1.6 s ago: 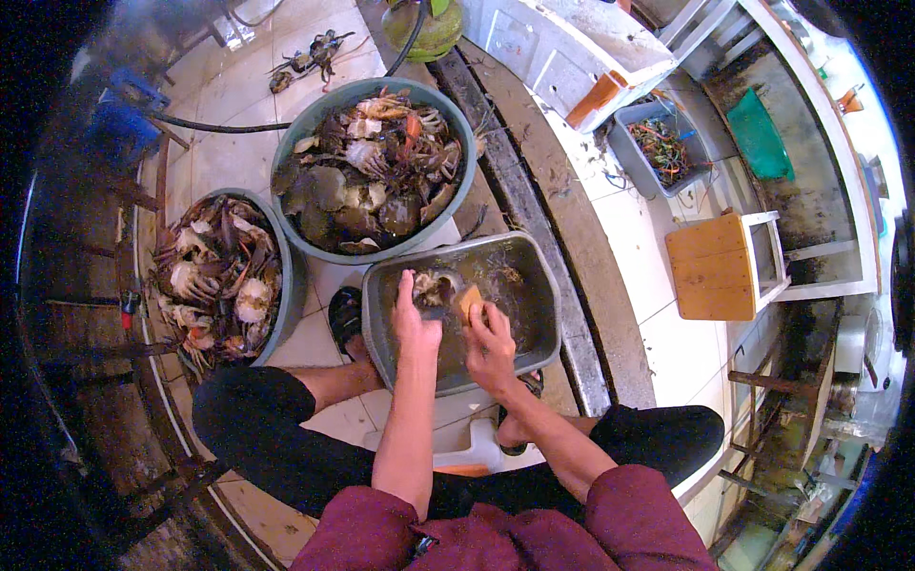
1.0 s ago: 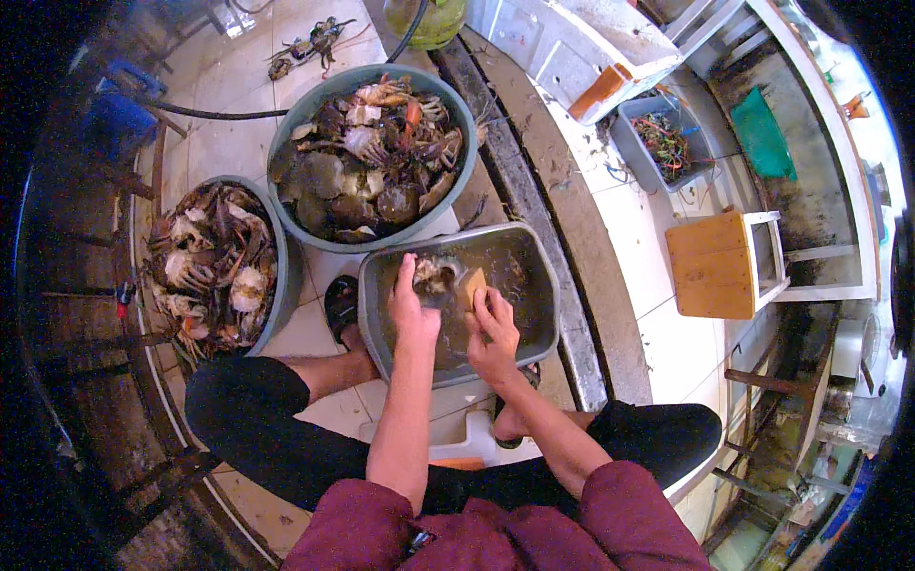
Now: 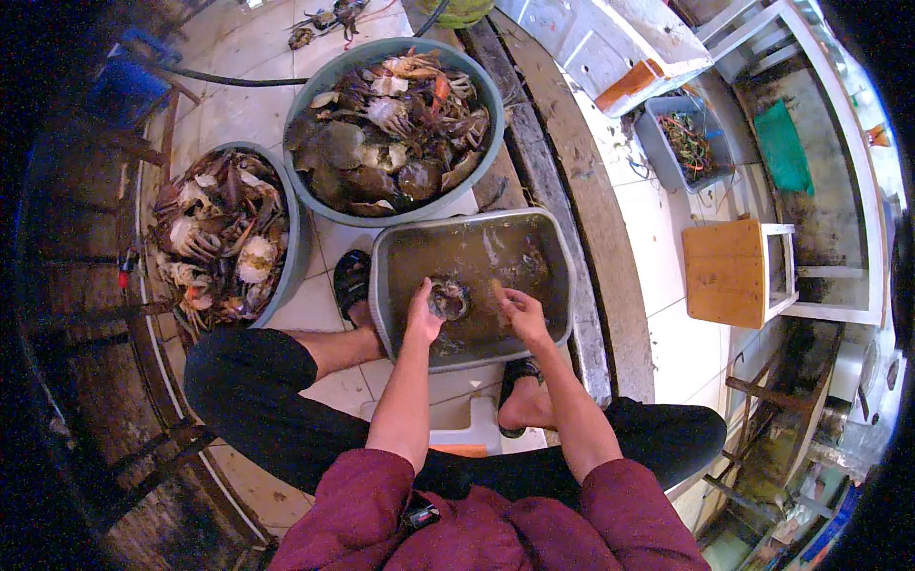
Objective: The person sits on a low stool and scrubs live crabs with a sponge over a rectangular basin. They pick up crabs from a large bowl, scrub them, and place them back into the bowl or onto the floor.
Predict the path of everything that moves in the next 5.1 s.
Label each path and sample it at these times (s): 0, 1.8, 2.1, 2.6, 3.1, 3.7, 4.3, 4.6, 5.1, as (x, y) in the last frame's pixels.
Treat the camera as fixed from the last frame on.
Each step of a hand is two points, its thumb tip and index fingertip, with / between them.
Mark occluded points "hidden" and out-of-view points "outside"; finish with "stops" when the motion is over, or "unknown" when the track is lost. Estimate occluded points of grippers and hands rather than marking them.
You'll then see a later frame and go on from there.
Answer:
wooden scrub brush: (499, 295) (514, 307) (526, 295) (521, 299) (520, 302) (473, 280) (471, 281) (481, 272) (526, 267)
pale crab body with legs: hidden hidden hidden hidden (457, 290) (458, 267) (466, 266) (472, 262) (478, 273)
left hand: (426, 278)/(443, 282) (426, 262)/(428, 262) (483, 300)/(469, 282) (470, 310)/(475, 305) (461, 282)/(458, 284) (436, 253)/(459, 256) (447, 256)/(482, 259) (449, 257)/(481, 259) (460, 257)/(483, 251)
right hand: (500, 301)/(500, 293) (512, 305)/(521, 294) (525, 309)/(531, 291) (519, 306)/(529, 291) (515, 309)/(522, 290) (476, 309)/(468, 286) (483, 310)/(475, 277) (491, 304)/(484, 271) (527, 280)/(538, 257)

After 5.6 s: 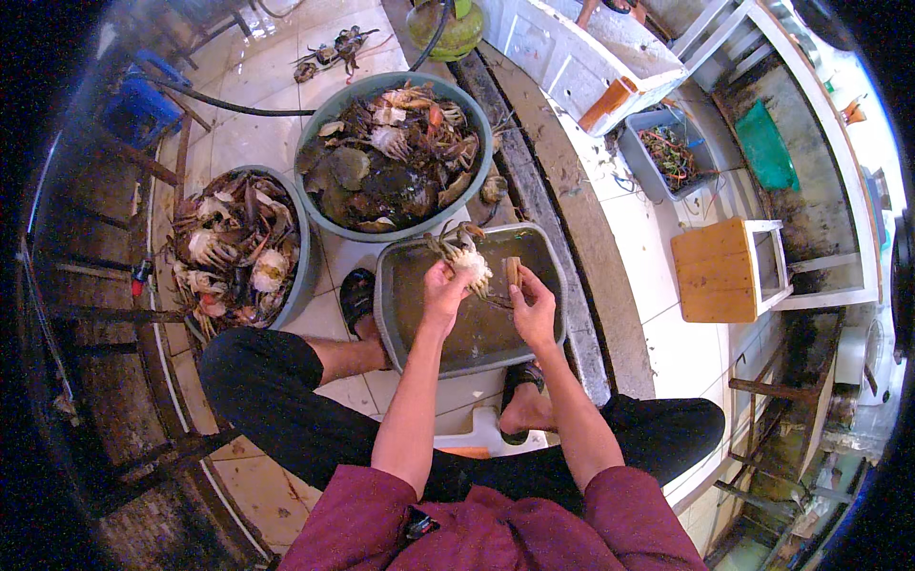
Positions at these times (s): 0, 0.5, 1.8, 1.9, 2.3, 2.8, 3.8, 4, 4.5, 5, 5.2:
wooden scrub brush: (512, 276) (515, 274) (495, 282) (496, 283) (500, 281) (500, 256) (518, 253) (521, 243) (525, 252) (496, 254) (503, 252)
pale crab body with legs: (469, 266) (470, 264) (475, 244) (477, 244) (477, 242) (481, 266) stops
left hand: (471, 270)/(470, 256) (470, 265)/(471, 249) (471, 257)/(476, 237) (472, 258)/(475, 239) (468, 254)/(474, 234) (470, 254)/(485, 245) (464, 246)/(474, 247) (466, 248)/(474, 248) (468, 246)/(479, 245) (455, 247)/(485, 246) (443, 245)/(485, 244)
right hand: (514, 288)/(521, 269) (514, 287)/(521, 268) (487, 298)/(502, 247) (488, 296)/(502, 246) (493, 293)/(506, 249) (491, 280)/(493, 244) (516, 271)/(525, 233) (527, 265)/(532, 233) (525, 266)/(530, 238) (490, 291)/(476, 264) (496, 280)/(487, 251)

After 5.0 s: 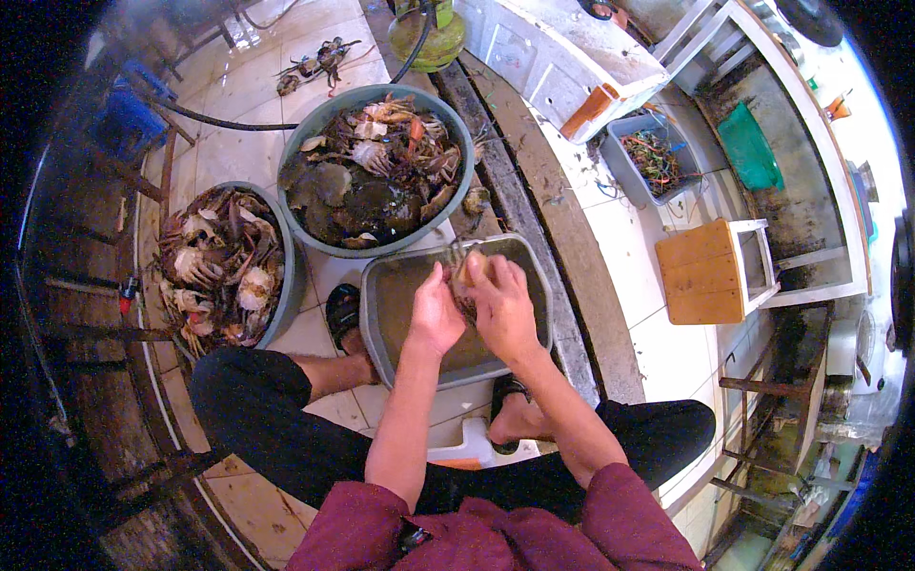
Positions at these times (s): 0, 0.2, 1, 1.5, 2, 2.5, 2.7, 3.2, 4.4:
wooden scrub brush: (478, 268) (484, 265) (495, 284) (501, 288) (497, 275) (479, 283) (477, 284) (477, 272) (459, 291)
pale crab body with legs: (462, 283) (467, 283) (461, 276) (465, 285) (455, 279) (449, 271) (452, 272) (453, 275) (451, 310)
left hand: (436, 262)/(466, 259) (425, 260)/(466, 257) (464, 273)/(446, 272) (447, 259)/(469, 267) (428, 261)/(448, 252) (427, 263)/(444, 250) (425, 262)/(442, 249) (428, 262)/(442, 244) (462, 322)/(459, 311)
right hand: (473, 305)/(457, 279) (479, 294)/(468, 265) (474, 294)/(485, 277) (478, 298)/(485, 275) (493, 290)/(515, 256) (477, 293)/(493, 264) (475, 305)/(487, 269) (478, 302)/(483, 264) (470, 304)/(462, 280)

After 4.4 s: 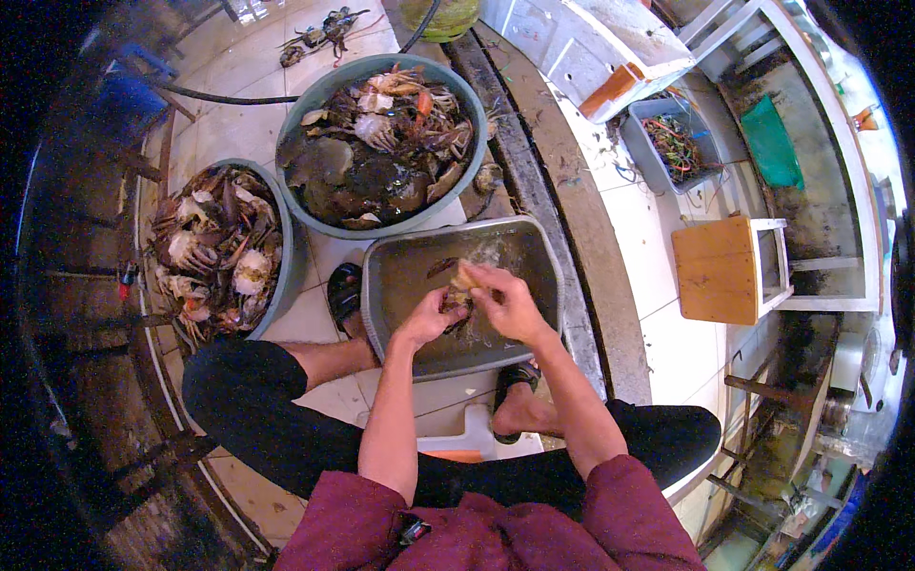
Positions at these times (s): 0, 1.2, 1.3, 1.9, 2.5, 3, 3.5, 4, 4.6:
wooden scrub brush: (466, 277) (499, 278) (499, 300) (459, 265) (502, 269) (477, 273) (474, 278) (462, 287) (455, 298)
pale crab body with legs: (457, 295) (445, 279) (446, 273) (453, 288) (427, 265) (441, 278) (443, 271) (437, 282) (435, 304)
left hand: (468, 309)/(466, 296) (450, 298)/(454, 284) (450, 291)/(454, 276) (458, 305)/(455, 285) (433, 267)/(440, 255) (431, 254)/(439, 256) (417, 257)/(430, 253) (415, 271)/(426, 269) (437, 294)/(443, 293)
right hand: (477, 291)/(469, 266) (501, 297)/(498, 271) (502, 310)/(497, 292) (472, 288)/(465, 263) (507, 287)/(508, 261) (476, 288)/(489, 261) (473, 299)/(481, 271) (469, 306)/(467, 282) (459, 297)/(460, 288)

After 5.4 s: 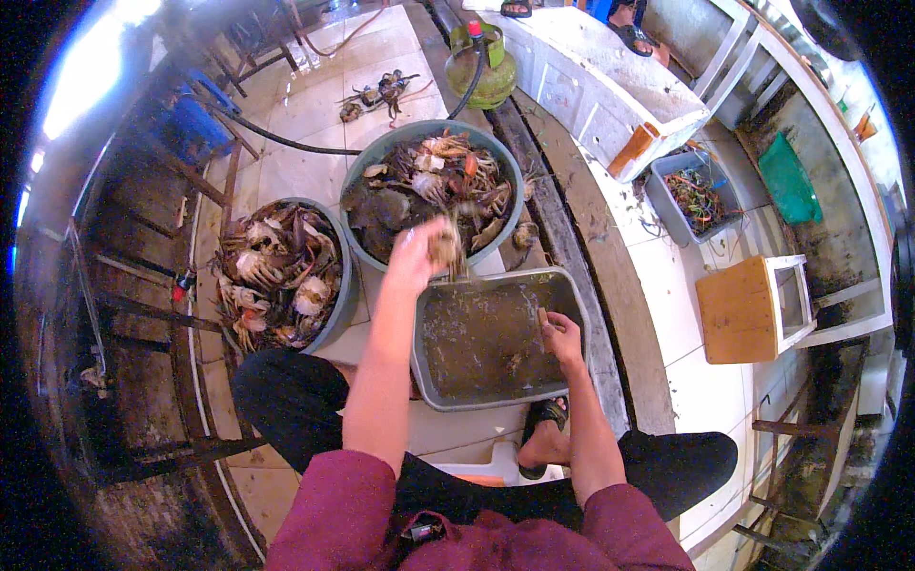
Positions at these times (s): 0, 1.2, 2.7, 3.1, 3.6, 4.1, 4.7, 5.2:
wooden scrub brush: (545, 323) (522, 363) (495, 315) (511, 304) (508, 328) (518, 300) (517, 298) (511, 312)
pale crab body with legs: (445, 246) (455, 163) stops
dark crab shell: hidden hidden (482, 308) (491, 313) (494, 315) (508, 336) (515, 337) (506, 339)
left hand: (438, 219)/(446, 226) (500, 369)/(495, 360) (463, 291)/(487, 286) (464, 291)/(487, 286) (476, 295)/(501, 295) (479, 291)/(518, 301) (489, 290)/(526, 292) (485, 284)/(529, 286)
right hand: (542, 323)/(545, 315) (522, 357)/(526, 353) (506, 333)/(504, 304) (509, 337)/(506, 309) (525, 340)/(515, 314) (531, 324)/(525, 298) (529, 331)/(513, 306) (531, 329)/(519, 305)

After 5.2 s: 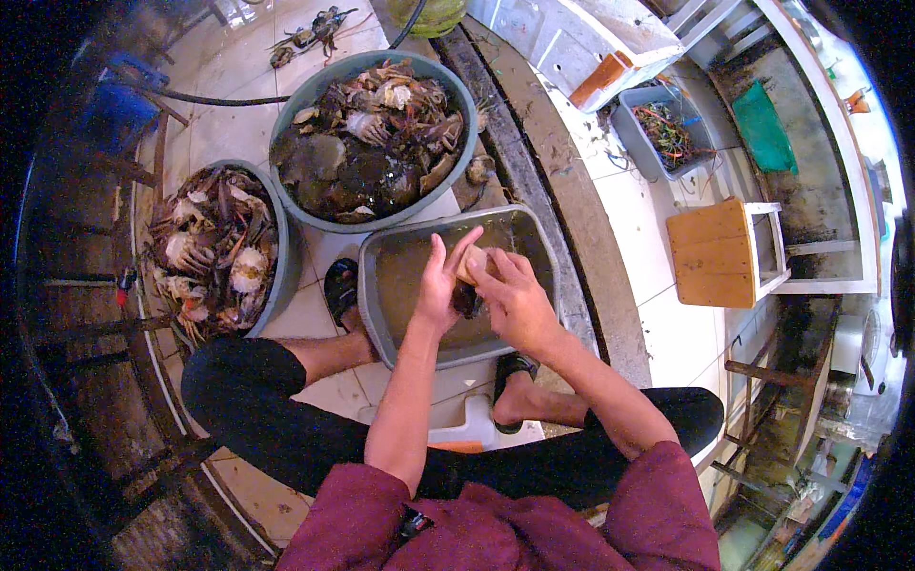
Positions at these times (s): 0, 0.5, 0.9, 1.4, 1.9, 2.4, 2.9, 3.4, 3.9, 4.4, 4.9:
wooden scrub brush: (470, 266) (463, 277) (474, 269) (463, 276) (472, 243) (452, 276) (455, 251) (508, 267) (504, 280) (522, 289) (521, 287)
dark crab shell: (466, 295) (459, 261) (443, 258) (443, 252) (465, 283) (443, 287) (458, 297) (436, 301) (438, 323) (432, 319) (425, 313)
left hand: (437, 236)/(488, 232) (421, 238)/(459, 219) (415, 237)/(425, 211) (418, 236)/(427, 209) (440, 243)/(466, 234) (435, 257)/(456, 253) (431, 267)/(452, 263) (416, 282)/(427, 283) (433, 288)/(426, 295) (453, 334)/(431, 309) (412, 292)/(429, 289)
right hand: (494, 284)/(478, 258) (485, 298)/(466, 264) (487, 302)/(466, 272) (495, 301)/(468, 270) (484, 290)/(462, 257) (471, 294)/(453, 268) (461, 295)/(447, 274) (495, 274)/(494, 268) (498, 278)/(503, 274) (515, 284)/(522, 284) (511, 291)/(517, 281)

